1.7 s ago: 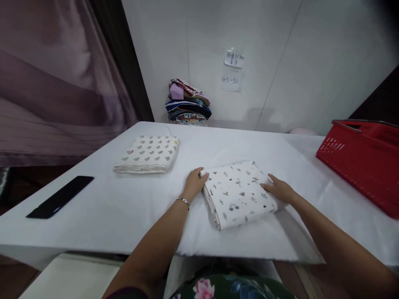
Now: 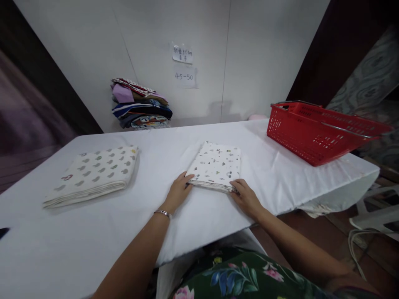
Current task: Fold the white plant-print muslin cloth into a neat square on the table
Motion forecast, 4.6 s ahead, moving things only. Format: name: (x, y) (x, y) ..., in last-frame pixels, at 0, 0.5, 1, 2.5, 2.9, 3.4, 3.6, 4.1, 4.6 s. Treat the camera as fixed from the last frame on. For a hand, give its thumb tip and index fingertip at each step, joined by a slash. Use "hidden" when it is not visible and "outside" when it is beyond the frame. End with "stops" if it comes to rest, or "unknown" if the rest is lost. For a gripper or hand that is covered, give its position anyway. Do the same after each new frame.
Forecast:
left hand: (191, 184)/(194, 176) (202, 193)/(204, 185) (203, 190)/(205, 184) (211, 187)/(213, 184) (210, 186)/(212, 184) (210, 186)/(212, 184) (210, 186)/(212, 184) (202, 181)/(204, 181) (198, 183)/(197, 175)
right hand: (233, 192)/(229, 183) (246, 187)/(241, 178) (246, 184)/(243, 179) (236, 185)/(232, 179) (230, 183)/(224, 181) (226, 185)/(222, 181) (226, 185)/(221, 184) (224, 185)/(218, 184) (233, 161)/(235, 154)

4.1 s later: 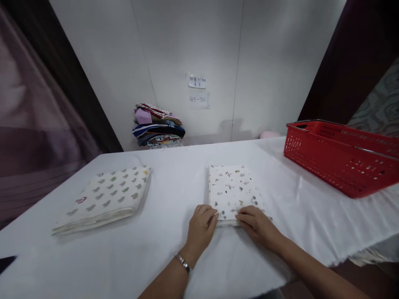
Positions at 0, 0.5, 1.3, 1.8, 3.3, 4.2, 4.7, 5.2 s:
white plant-print muslin cloth: (235, 192) (234, 193) (234, 196) (234, 194) (210, 190) (214, 192) (214, 187) (213, 187)
left hand: (216, 215)/(219, 214) (212, 215)/(210, 205) (211, 205)/(204, 198) (214, 199)/(206, 194) (191, 199)/(182, 195) (200, 204)/(188, 195) (215, 216)/(215, 211) (215, 214)/(216, 213)
right hand: (242, 221)/(235, 219) (250, 187)/(251, 178) (245, 176)/(252, 172) (242, 174)/(249, 170) (225, 176)/(231, 171) (250, 194)/(246, 192) (247, 204)/(242, 199) (247, 206)/(242, 199)

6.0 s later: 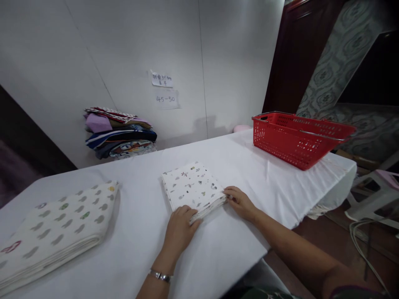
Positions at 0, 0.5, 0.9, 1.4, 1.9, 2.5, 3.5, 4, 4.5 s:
white plant-print muslin cloth: (192, 188) (193, 188) (192, 188) (192, 188) (194, 188) (192, 193) (193, 192) (192, 194) (216, 193)
left hand: (199, 219)/(199, 215) (197, 216)/(197, 217) (195, 215)/(196, 215) (199, 216)/(198, 211) (199, 217)/(201, 216) (191, 224)/(195, 223) (195, 225)/(196, 221) (177, 213)/(165, 206) (229, 236)/(218, 218)
right hand: (228, 200)/(222, 194) (229, 198)/(222, 194) (223, 203)/(217, 195) (221, 205)/(214, 197) (221, 203)/(215, 203) (220, 206)/(215, 205) (212, 222)/(199, 215) (215, 201)/(212, 189) (235, 175)/(230, 170)

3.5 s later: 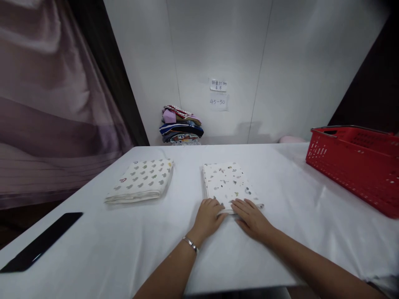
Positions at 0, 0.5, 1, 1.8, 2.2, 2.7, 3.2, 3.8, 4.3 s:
white plant-print muslin cloth: (228, 185) (226, 187) (248, 195) (245, 193) (245, 192) (233, 202) (236, 204) stops
left hand: (225, 214)/(226, 211) (211, 198)/(202, 189) (256, 238)/(246, 218) (212, 188)/(210, 191) (212, 186)/(210, 187) (208, 209)/(202, 198) (222, 199)/(216, 187) (221, 188)/(215, 179) (212, 182)/(209, 179)
right hand: (240, 219)/(230, 206) (247, 201)/(245, 190) (274, 185)/(269, 178) (261, 229)/(252, 214) (266, 227)/(252, 215) (263, 228)/(253, 211) (246, 200)/(251, 189) (241, 188)/(246, 179) (252, 187)/(250, 178)

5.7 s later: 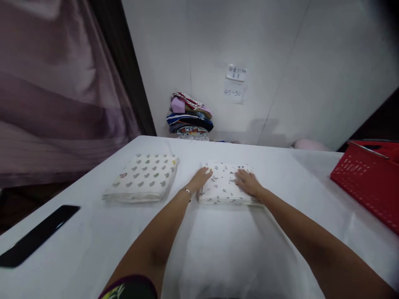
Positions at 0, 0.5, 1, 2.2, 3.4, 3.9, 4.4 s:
right hand: (236, 182)/(235, 175) (210, 205)/(206, 201) (205, 202)/(202, 200) (272, 195)/(270, 201) (263, 193)/(269, 197) (260, 198)/(268, 205) (264, 198)/(268, 202)

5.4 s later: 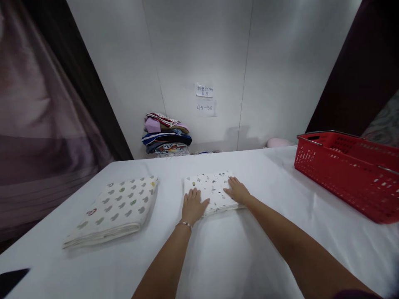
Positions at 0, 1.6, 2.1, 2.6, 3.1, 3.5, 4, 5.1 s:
white plant-print muslin cloth: (213, 194) (215, 193) (214, 194) (214, 196) (210, 199) (211, 203) (213, 210) (214, 208)
left hand: (209, 198)/(200, 190) (202, 193)/(194, 185) (198, 194)/(191, 188) (191, 213)/(194, 202) (215, 234)/(217, 213) (210, 233)/(219, 222) (204, 245)/(209, 231) (213, 244)/(215, 238)
right hand: (223, 189)/(227, 179) (227, 184)/(230, 175) (234, 193)/(239, 183) unknown

